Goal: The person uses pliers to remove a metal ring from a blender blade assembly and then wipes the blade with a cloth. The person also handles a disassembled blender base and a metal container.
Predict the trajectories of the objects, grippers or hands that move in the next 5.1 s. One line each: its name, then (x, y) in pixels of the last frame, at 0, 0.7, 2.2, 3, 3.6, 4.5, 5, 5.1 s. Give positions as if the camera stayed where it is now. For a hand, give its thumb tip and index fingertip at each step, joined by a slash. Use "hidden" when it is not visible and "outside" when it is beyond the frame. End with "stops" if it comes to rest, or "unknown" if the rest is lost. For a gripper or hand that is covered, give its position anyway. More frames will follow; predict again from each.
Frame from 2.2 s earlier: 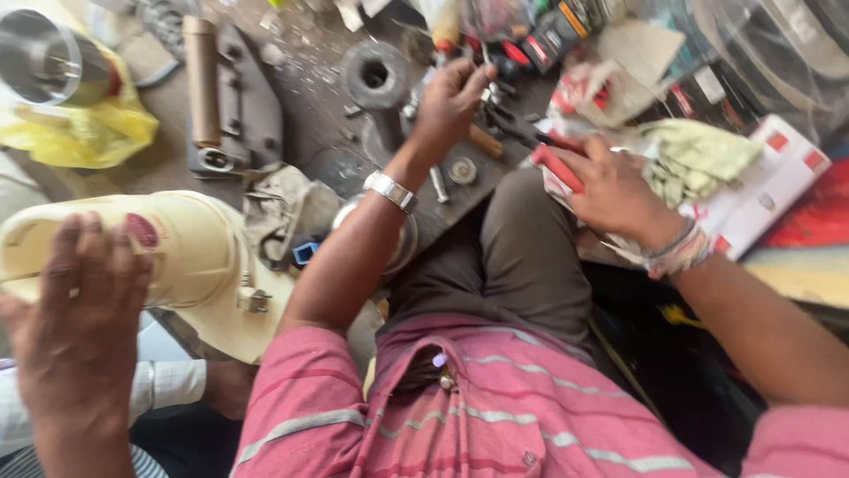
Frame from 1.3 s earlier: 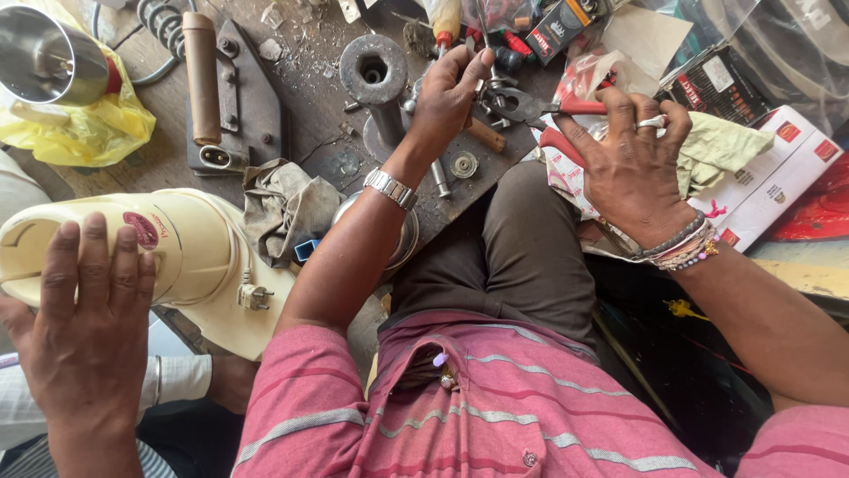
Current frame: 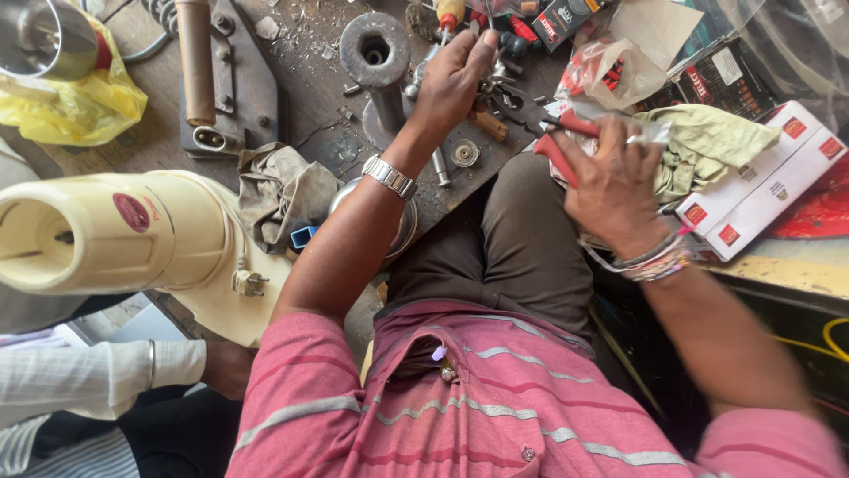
red-handled pliers: (547, 126) (552, 167) stops
metal blender blade assembly: (494, 82) (551, 121) stops
cream blender motor cover: (80, 235) (80, 235) (96, 278) (120, 224) (203, 161) (212, 172) (195, 183) (201, 179)
left hand: (491, 40)/(485, 66) (287, 238)/(189, 244) (236, 264)/(185, 261) (67, 223)/outside (188, 148)/(252, 92) (199, 152)/(252, 106) (110, 228)/(145, 154) (119, 223)/(152, 152)
right hand: (582, 175)/(562, 134) (540, 202)/(538, 164) stops

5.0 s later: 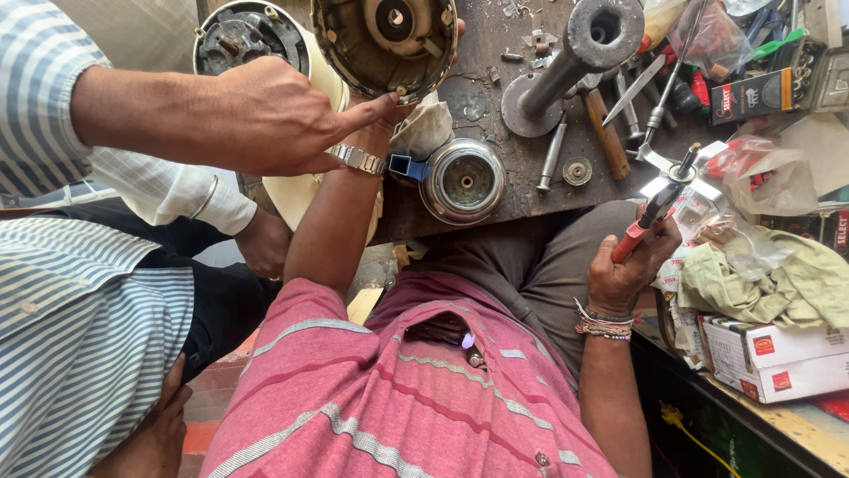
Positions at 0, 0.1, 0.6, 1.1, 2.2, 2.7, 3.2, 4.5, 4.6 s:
red-handled pliers: (653, 214) (653, 214) (647, 211) (646, 213) (643, 206) (641, 204) (636, 211) stops
metal blender blade assembly: (681, 173) (681, 173) (675, 169) (678, 168) (668, 166) (667, 162) (661, 167) (655, 160) (649, 162)
cream blender motor cover: (386, 36) (386, 36) (404, 33) (438, 67) (473, 43) (472, 42) (475, 44) stops
dirty beige cloth: (424, 126) (424, 126) (424, 126) (424, 126) (424, 126) (424, 126) (424, 126) (412, 46) (471, 28)
left hand: (258, 36)/outside (264, 36)/outside outside (462, 18)/(403, 40) (472, 50)/(475, 19) (464, 64)/(466, 2) (469, 102)/(465, 74) (376, 68)/(359, 43) (405, 80)/(380, 39)
right hand: (618, 242)/(641, 207) (618, 241)/(640, 205) (614, 240)/(637, 206) (617, 239)/(639, 204) (611, 238)/(635, 202) (610, 237)/(633, 200) (606, 238)/(628, 207) (607, 233)/(629, 201) (608, 239)/(623, 213)

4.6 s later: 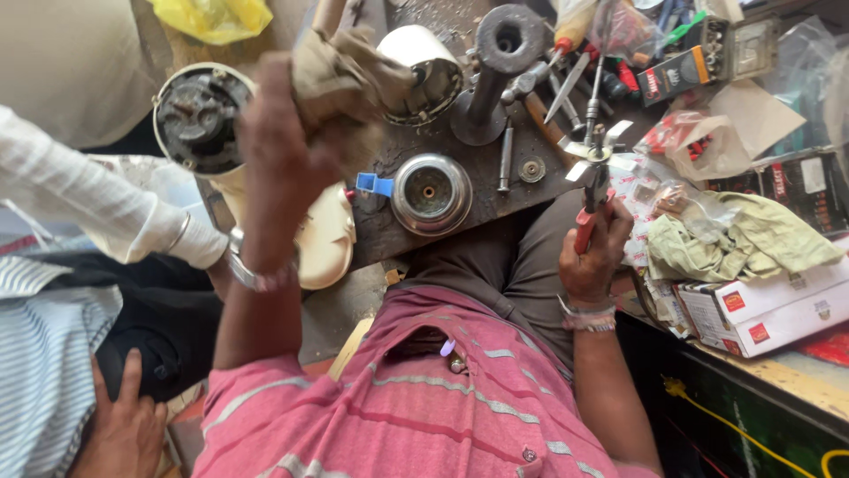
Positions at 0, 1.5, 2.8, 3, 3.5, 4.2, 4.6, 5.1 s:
red-handled pliers: (592, 202) (609, 171) (597, 171) (600, 201) (615, 160) (600, 200) (609, 162) (597, 209)
metal blender blade assembly: (597, 154) (569, 129) (585, 127) (605, 137) (574, 135) (588, 142) (577, 132) (599, 143)
dirty beige cloth: (345, 80) (580, 107) (588, 86) (611, 107) (578, 119) (580, 102) (573, 110) (601, 108)
left hand: (348, 119)/(317, 87) (572, 72)/(579, 74) (585, 86)/(594, 74) (598, 98)/(612, 86) (572, 80)/(593, 87) (580, 87)/(591, 76) (568, 81)/(583, 80) (596, 105)/(607, 98)
right hand: (576, 232)/(583, 206) (627, 227)/(619, 185) (608, 233)/(598, 195) (612, 249)/(599, 207) (648, 202)/(643, 175) (609, 257)/(605, 221) (634, 206)/(624, 181) (602, 261)/(588, 219)

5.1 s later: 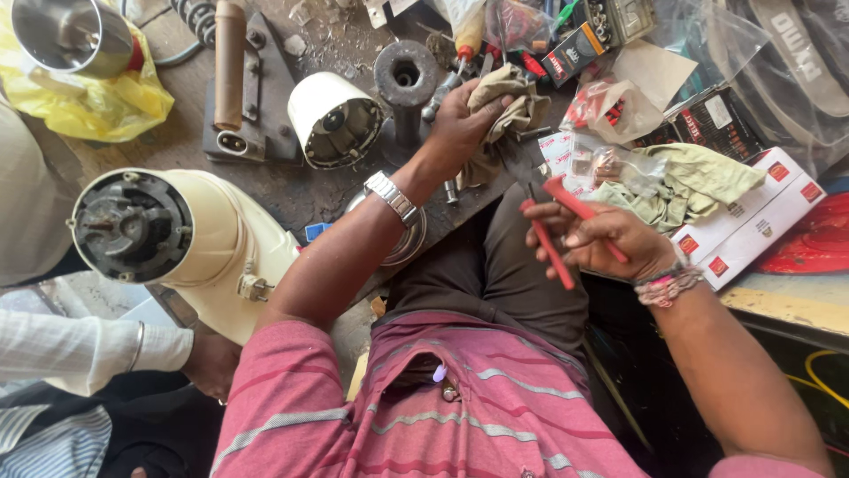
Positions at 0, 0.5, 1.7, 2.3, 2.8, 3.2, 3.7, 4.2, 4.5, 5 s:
red-handled pliers: (537, 194) (535, 151) (528, 146) (537, 187) (542, 146) (413, 11) (367, 61) (365, 56) (560, 12) (543, 135)
metal blender blade assembly: (520, 133) (494, 130) (488, 131) (514, 133) hidden hidden hidden hidden hidden (486, 111)
dirty beige cloth: (504, 109) (476, 120) (473, 116) (502, 100) (474, 109) (498, 125) (503, 141) (501, 139) (492, 120) (472, 107)
left hand: (505, 99)/(514, 90) (479, 85)/(491, 82) (475, 82)/(486, 76) (504, 93)/(511, 79) (477, 86)/(481, 78) (516, 100)/(524, 100) (520, 102)/(529, 105) (518, 101)/(530, 103) (498, 86)/(518, 85) (477, 70)/(489, 73)
right hand: (556, 241)/(532, 205) (566, 181)/(564, 164) (562, 184)/(550, 162) (550, 235)/(529, 190) (584, 188)/(565, 161) (474, 11)/(445, 2) (401, 51)/(386, 39) (405, 48)/(391, 38) (554, 95)/(544, 69) (585, 167)/(575, 146)

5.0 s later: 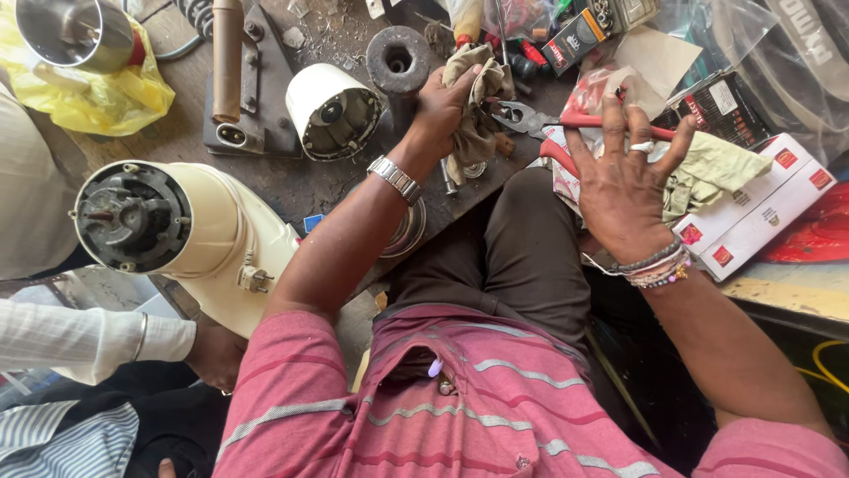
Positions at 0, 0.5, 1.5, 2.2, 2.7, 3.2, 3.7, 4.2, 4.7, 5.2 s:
red-handled pliers: (545, 126) (537, 130) (542, 136) (544, 145) (543, 135) (534, 158) (541, 143) (551, 129) (547, 131) (542, 139)
dirty beige cloth: (474, 100) (480, 98) (487, 100) (485, 85) (489, 82) (499, 75) (482, 89) (486, 90) (480, 94) (487, 92)
left hand: (478, 62)/(490, 65) (484, 69)/(490, 66) (491, 71)/(497, 63) (484, 64)/(491, 51) (489, 67)/(494, 53) (500, 73)/(506, 59) (475, 67)/(484, 53) (482, 67)/(490, 58) (481, 71)/(488, 61) (488, 72)/(494, 62)
right hand: (589, 158)/(578, 137) (576, 160)/(564, 140) (579, 164)/(571, 146) (570, 201)/(552, 162) (564, 187)/(555, 150) (556, 225)/(540, 194) (578, 185)/(562, 154) (595, 169)/(580, 149) (591, 167)/(576, 147) (569, 180)/(559, 154)

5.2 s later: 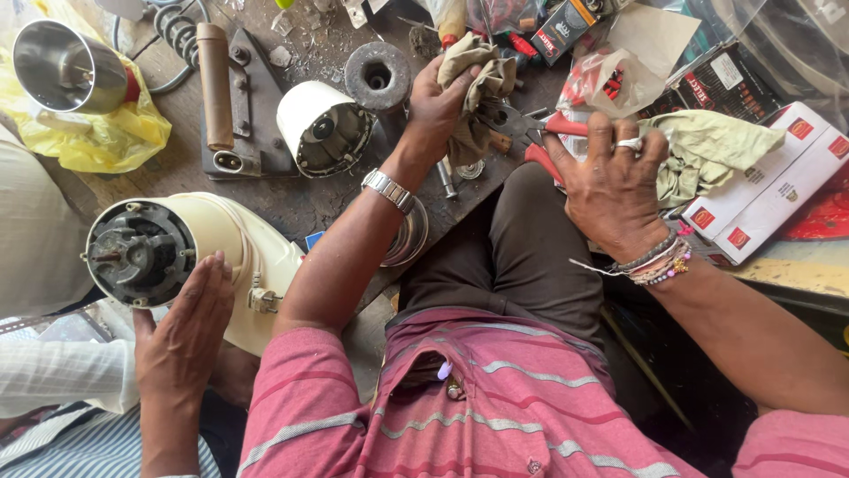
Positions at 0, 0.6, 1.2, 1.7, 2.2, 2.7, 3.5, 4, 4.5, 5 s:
red-handled pliers: (537, 130) (544, 119) (527, 166) (543, 122) (542, 178) (570, 119) (583, 107) stops
metal blender blade assembly: hidden hidden hidden hidden (508, 121) (503, 123) (500, 93) (575, 105) (506, 141) (521, 84)
dirty beige cloth: (478, 86) (472, 85) (490, 67) (467, 88) (462, 62) (465, 100) (473, 99) (465, 171) (428, 211) (478, 252)
left hand: (476, 67)/(482, 56) (466, 61)/(472, 47) (486, 72)/(490, 56) (461, 59)/(467, 49) (457, 63)/(451, 40) (444, 56)/(459, 57) (453, 62)/(465, 54) (491, 206)/(494, 187) (505, 176)/(497, 146) (515, 100)/(519, 84)
right hand: (570, 169)/(556, 143) (584, 165)/(564, 134) (546, 227)/(519, 196) (579, 167)/(565, 140) (544, 237)/(527, 210) (563, 175)/(572, 131) (505, 100)/(513, 101) (595, 102)/(591, 108) (516, 150)/(529, 145) (526, 117)/(531, 113)

